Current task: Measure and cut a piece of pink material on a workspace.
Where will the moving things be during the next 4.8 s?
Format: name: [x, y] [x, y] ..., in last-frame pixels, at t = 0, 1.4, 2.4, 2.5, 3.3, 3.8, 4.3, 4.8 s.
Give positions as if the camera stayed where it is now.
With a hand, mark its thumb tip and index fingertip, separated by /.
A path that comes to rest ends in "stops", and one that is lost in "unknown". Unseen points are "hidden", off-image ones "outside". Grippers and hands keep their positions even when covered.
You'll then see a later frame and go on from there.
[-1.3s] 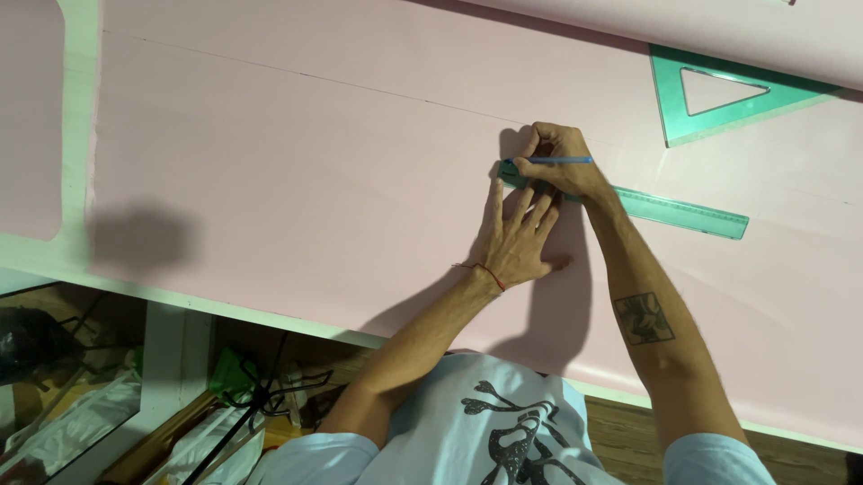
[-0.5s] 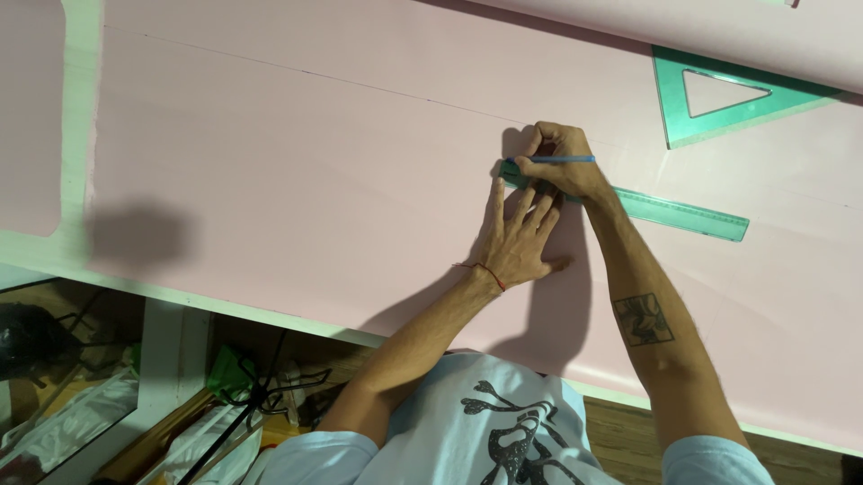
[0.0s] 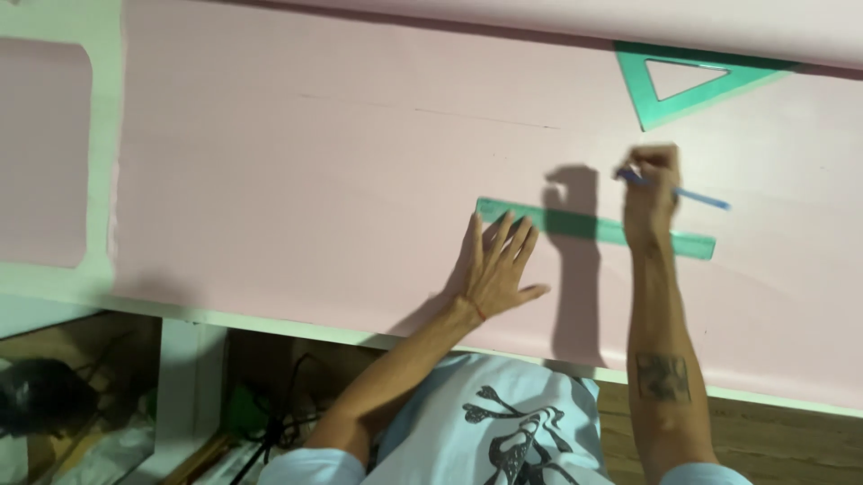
green straight ruler: [596, 229] [546, 298] [546, 297] [558, 303] [607, 308] [605, 296] [600, 298] [592, 293]
blue ballpoint pen: [673, 190] [654, 353] [710, 357] [733, 365] [538, 268] [537, 259] [552, 243] [559, 237]
left hand: [548, 288]/[533, 227] [489, 329]/[485, 300] [496, 334]/[488, 301] [507, 339]/[497, 302] [550, 352]/[535, 311] [546, 343]/[533, 304] [542, 337]/[535, 301] [533, 330]/[533, 291]
right hand: [648, 163]/[649, 155] [640, 343]/[657, 321] [697, 339]/[682, 319] [727, 345]/[695, 323] [504, 270]/[519, 267] [500, 260]/[515, 260] [512, 234]/[528, 238] [521, 228]/[538, 233]

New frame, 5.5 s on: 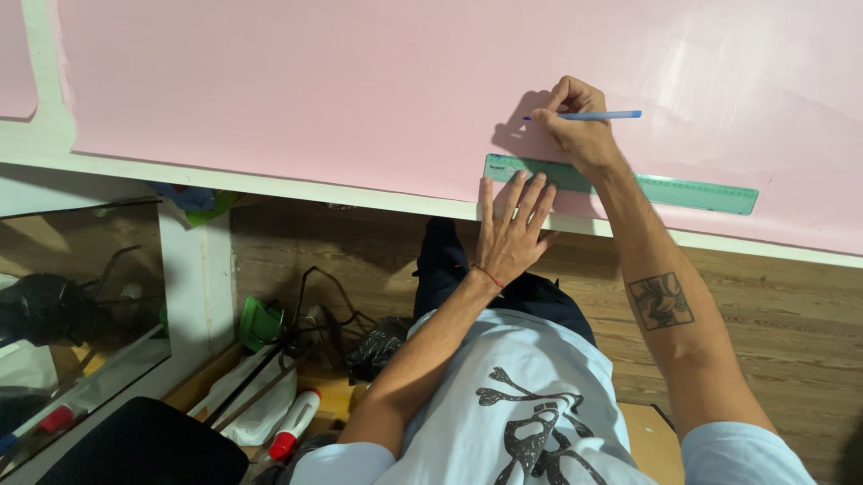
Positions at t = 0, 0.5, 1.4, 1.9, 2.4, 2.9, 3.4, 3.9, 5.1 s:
green straight ruler: [620, 185] [620, 185] [624, 184] [623, 187] [525, 227] [484, 94] [523, 101] [526, 105] [530, 107]
blue ballpoint pen: [583, 116] [579, 119] [540, 152] [542, 153] [572, 126] [626, 166] [632, 178] [631, 183] [634, 187]
left hand: [555, 233]/[552, 186] [558, 232]/[551, 187] [558, 231]/[545, 200] [556, 233]/[546, 198] [498, 247]/[470, 189] [513, 115]/[487, 30] [512, 163]/[516, 48] [511, 171]/[521, 60] [511, 173]/[524, 64]
right hand: [535, 112]/[557, 114] [530, 117]/[548, 119] [507, 154]/[527, 151] [506, 154]/[527, 151] [535, 125]/[555, 128] [591, 158]/[605, 162] [600, 165]/[613, 169] [596, 171]/[612, 174] [600, 175]/[617, 180]

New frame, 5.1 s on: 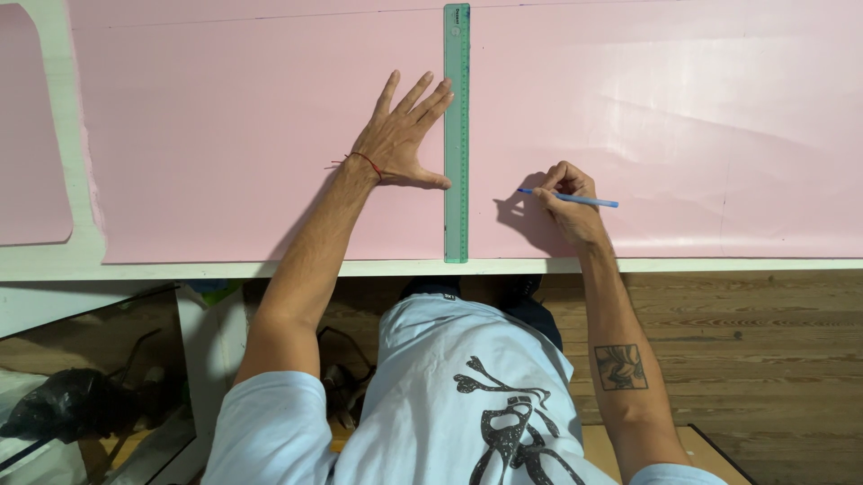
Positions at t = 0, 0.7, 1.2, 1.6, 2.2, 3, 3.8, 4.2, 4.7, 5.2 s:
green straight ruler: [457, 133] [456, 134] [461, 142] [457, 138] [459, 119] [318, 155] [427, 64] [436, 69] [441, 75] [446, 75]
blue ballpoint pen: [568, 197] [571, 191] [507, 40] [500, 43] [511, 294] [530, 259] [572, 101] [580, 100] [584, 110] [588, 112]
left hand: [449, 196]/[447, 96] [449, 196]/[447, 95] [454, 200]/[452, 101] [450, 197]/[450, 101] [451, 182]/[450, 81] [322, 182]/[280, 147] [409, 139]/[384, 88] [404, 148]/[385, 95] [413, 156]/[383, 92] [419, 164]/[387, 89]
right hand: [534, 189]/[551, 192] [539, 179]/[551, 184] [494, 23]/[499, 25] [488, 26]/[495, 33] [495, 278]/[503, 276] [519, 244]/[515, 235] [554, 98]/[555, 61] [561, 96]/[561, 60] [563, 105]/[566, 71] [562, 105]/[569, 74]

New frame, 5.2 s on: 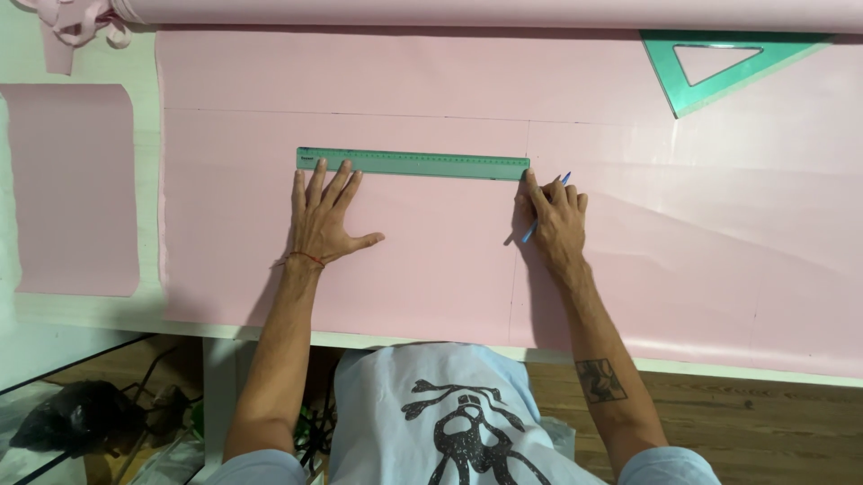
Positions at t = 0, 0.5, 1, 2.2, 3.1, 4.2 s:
green straight ruler: [413, 164] [425, 166] [462, 151] [477, 146] stops
blue ballpoint pen: [546, 207] [565, 208] [417, 134] [399, 105] [413, 91] [385, 118]
left hand: [384, 243]/[357, 173] [395, 245]/[368, 174] [416, 238]/[400, 167] [424, 233]/[415, 173] [426, 228]/[412, 161] [426, 226]/[412, 171]
right hand: [523, 199]/[530, 172] [540, 199]/[547, 172] [395, 128]/[400, 122] [370, 113]/[384, 109] [385, 90]/[398, 91] [359, 122]/[372, 117]

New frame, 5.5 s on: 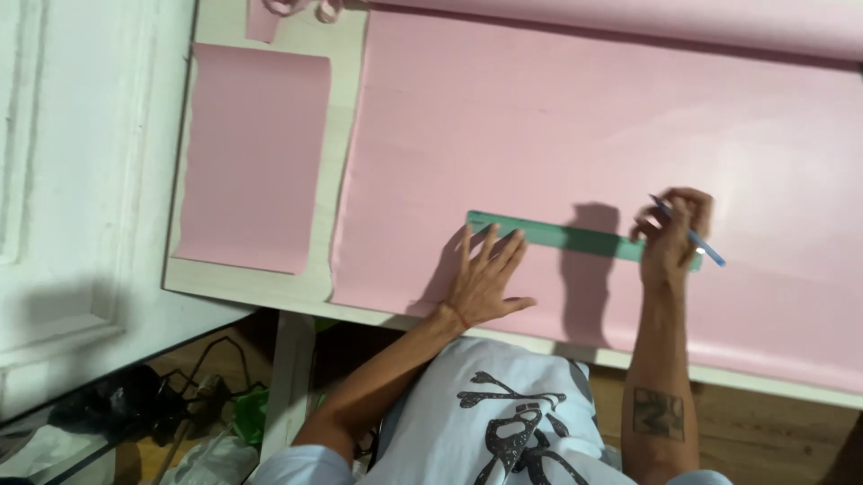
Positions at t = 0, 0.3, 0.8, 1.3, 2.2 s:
green straight ruler: [584, 241] [563, 283] [556, 263] [559, 260] [588, 278]
blue ballpoint pen: [688, 230] [731, 324] [681, 327] [683, 320] [606, 273]
left hand: [535, 305]/[522, 241] [512, 325]/[503, 284] [504, 296]/[499, 267] [507, 290]/[499, 264] [535, 316]/[520, 283]
right hand: [675, 198]/[676, 197] [711, 289]/[717, 285] [650, 303]/[664, 286] [657, 295]/[669, 278] [583, 258]/[586, 252]

